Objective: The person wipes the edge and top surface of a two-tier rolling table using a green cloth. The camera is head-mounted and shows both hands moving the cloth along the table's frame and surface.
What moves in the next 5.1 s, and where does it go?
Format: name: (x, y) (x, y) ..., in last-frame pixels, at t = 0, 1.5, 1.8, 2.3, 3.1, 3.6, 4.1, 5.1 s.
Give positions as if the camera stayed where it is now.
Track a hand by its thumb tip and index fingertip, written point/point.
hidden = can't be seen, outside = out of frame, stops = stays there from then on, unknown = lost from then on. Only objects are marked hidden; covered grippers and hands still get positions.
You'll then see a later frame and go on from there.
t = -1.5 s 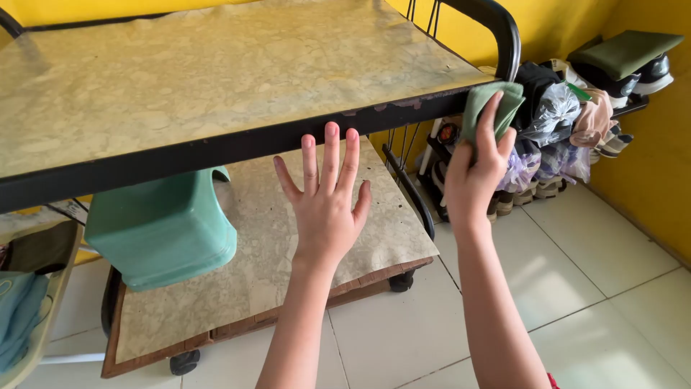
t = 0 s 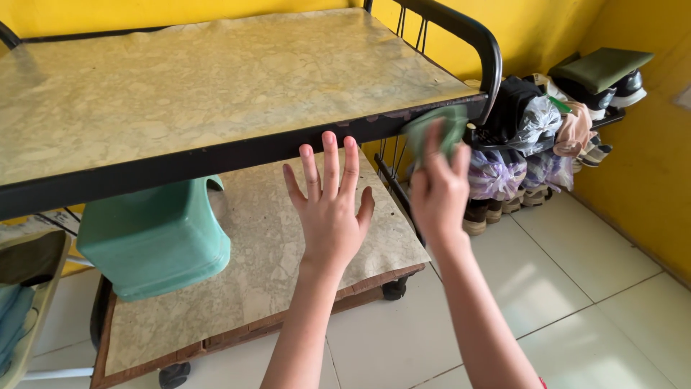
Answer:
folded green cloth: (436, 132) (309, 148) (326, 150) (282, 230) (278, 165) (301, 156) (269, 161) (339, 160)
left hand: (364, 188)/(353, 139) (258, 206)/(211, 163) (241, 215)/(189, 172) (254, 233)/(224, 197) (232, 206)/(183, 163) (237, 211)/(187, 163) (237, 217)/(173, 167) (229, 219)/(159, 170)
right hand: (430, 168)/(428, 127) (313, 182)/(297, 150) (323, 186)/(317, 144) (300, 223)/(326, 161) (289, 191)/(269, 163) (314, 180)/(294, 147) (272, 181)/(242, 146) (336, 177)/(329, 144)

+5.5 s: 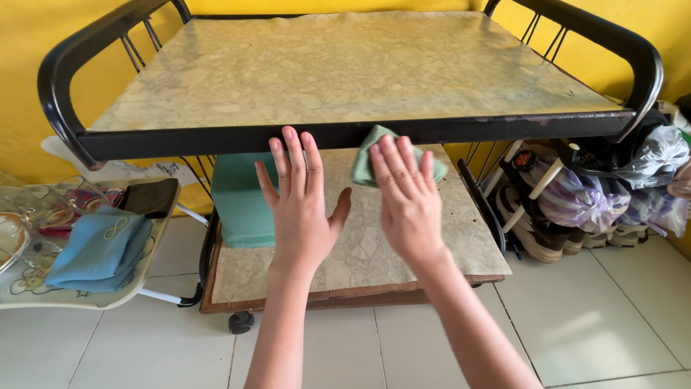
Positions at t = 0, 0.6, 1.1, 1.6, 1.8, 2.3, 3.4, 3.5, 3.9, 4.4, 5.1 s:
folded green cloth: (393, 159) (482, 149) (384, 155) (491, 145) (465, 144) (400, 154) (375, 148) (385, 150) (488, 140) (431, 145) (478, 152)
right hand: (390, 180)/(372, 148) (476, 174)/(487, 137) (385, 179)/(365, 143) (487, 174)/(497, 130) (455, 170)/(468, 132) (403, 177)/(381, 144) (369, 172)/(350, 130) (384, 174)/(357, 139) (487, 166)/(484, 123) (422, 166)/(416, 130) (469, 173)/(471, 141)

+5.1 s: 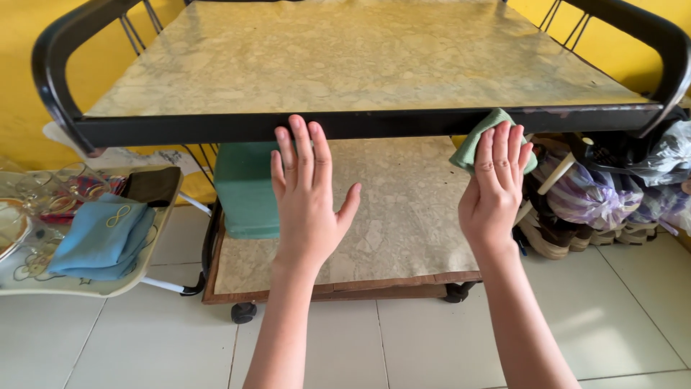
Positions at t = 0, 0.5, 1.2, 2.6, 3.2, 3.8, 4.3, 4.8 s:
folded green cloth: (491, 144) (412, 142) (457, 146) (396, 141) (294, 169) (388, 147) (300, 144) (326, 149)
left hand: (357, 184)/(317, 125) (344, 188)/(314, 131) (312, 180)/(262, 126) (300, 190)/(252, 130) (290, 204)/(245, 135) (293, 194)/(243, 133) (260, 189)/(192, 131) (245, 194)/(168, 133)
right hand: (480, 166)/(485, 132) (402, 163)/(394, 127) (448, 164)/(449, 130) (383, 158)/(377, 120) (293, 191)/(260, 161) (385, 163)/(380, 126) (294, 161)/(263, 130) (318, 169)/(298, 129)

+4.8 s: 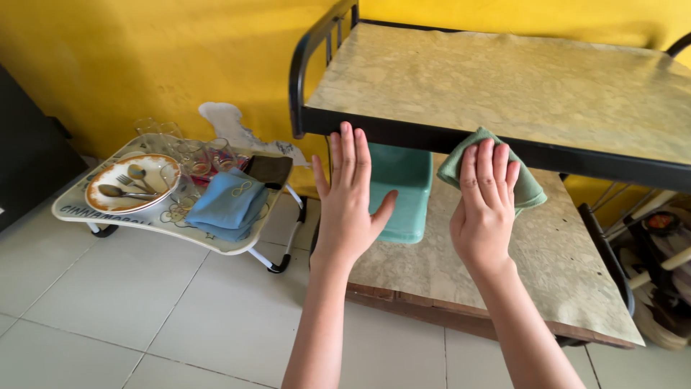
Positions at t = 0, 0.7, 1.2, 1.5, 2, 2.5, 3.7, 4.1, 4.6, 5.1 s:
folded green cloth: (489, 171) (379, 150) (363, 136) (367, 144) (363, 145) (366, 141) (557, 181) (602, 192) outside outside
left hand: (394, 195)/(362, 130) (339, 182)/(295, 127) (314, 185)/(278, 127) (303, 186)/(252, 128) (307, 189)/(262, 129) (310, 189)/(266, 128) (450, 186)/(428, 137) (481, 191)/(456, 143) (559, 216)/(575, 167) (571, 220)/(579, 168)
right hand: (473, 187)/(469, 148) (368, 169)/(330, 146) (348, 150)/(310, 119) (356, 163)/(320, 144) (352, 166)/(316, 151) (357, 164)/(319, 151) (535, 202)/(528, 163) (580, 212)/(579, 174) outside outside

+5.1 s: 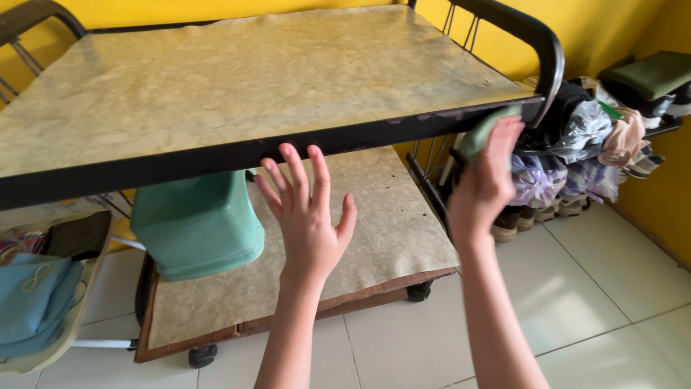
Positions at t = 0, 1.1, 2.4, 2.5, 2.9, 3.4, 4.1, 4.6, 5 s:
folded green cloth: (486, 134) (516, 125) (497, 131) (450, 152) (394, 165) (419, 149) (404, 196) (354, 228) (322, 177)
left hand: (348, 194)/(318, 147) (352, 196)/(318, 149) (353, 201)/(323, 151) (355, 200)/(325, 149) (352, 204)/(324, 151) (343, 213)/(323, 159) (297, 211)/(270, 165) (328, 217)/(316, 187) (298, 172)/(296, 158)
right hand: (484, 159)/(500, 123) (502, 150)/(534, 112) (482, 158)/(509, 120) (452, 173)/(459, 131) (387, 184)/(380, 149) (417, 165)/(421, 128) (415, 184)/(416, 154) (367, 199)/(370, 183) (347, 187)/(313, 167)

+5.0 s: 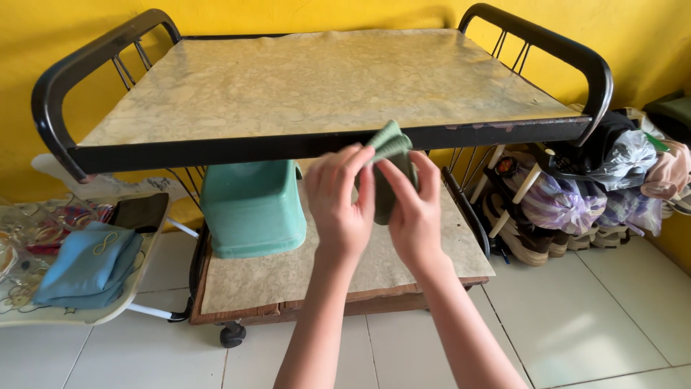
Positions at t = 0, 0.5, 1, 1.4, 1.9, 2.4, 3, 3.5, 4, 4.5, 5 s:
folded green cloth: (389, 169) (434, 164) (506, 153) (540, 151) (546, 157) (492, 171) (438, 207) (438, 218) (425, 212) (418, 218) (419, 210)
left hand: (370, 162)/(372, 148) (372, 160)/(383, 135) (382, 165)/(400, 137) (405, 175)/(424, 140) (440, 195)/(441, 145) (465, 208)/(460, 166) (434, 193)/(431, 170) (427, 190)/(403, 164) (432, 199)/(435, 189) (396, 193)/(410, 200) (430, 202)/(430, 193)
right hand: (407, 180)/(380, 159) (427, 175)/(435, 144) (484, 164)/(519, 135) (509, 174)/(548, 135) (515, 187)/(553, 145) (480, 201)/(496, 162) (463, 201)/(484, 181) (459, 195)/(451, 189) (430, 204)/(436, 192) (441, 198)/(443, 191) (420, 206)/(422, 192)

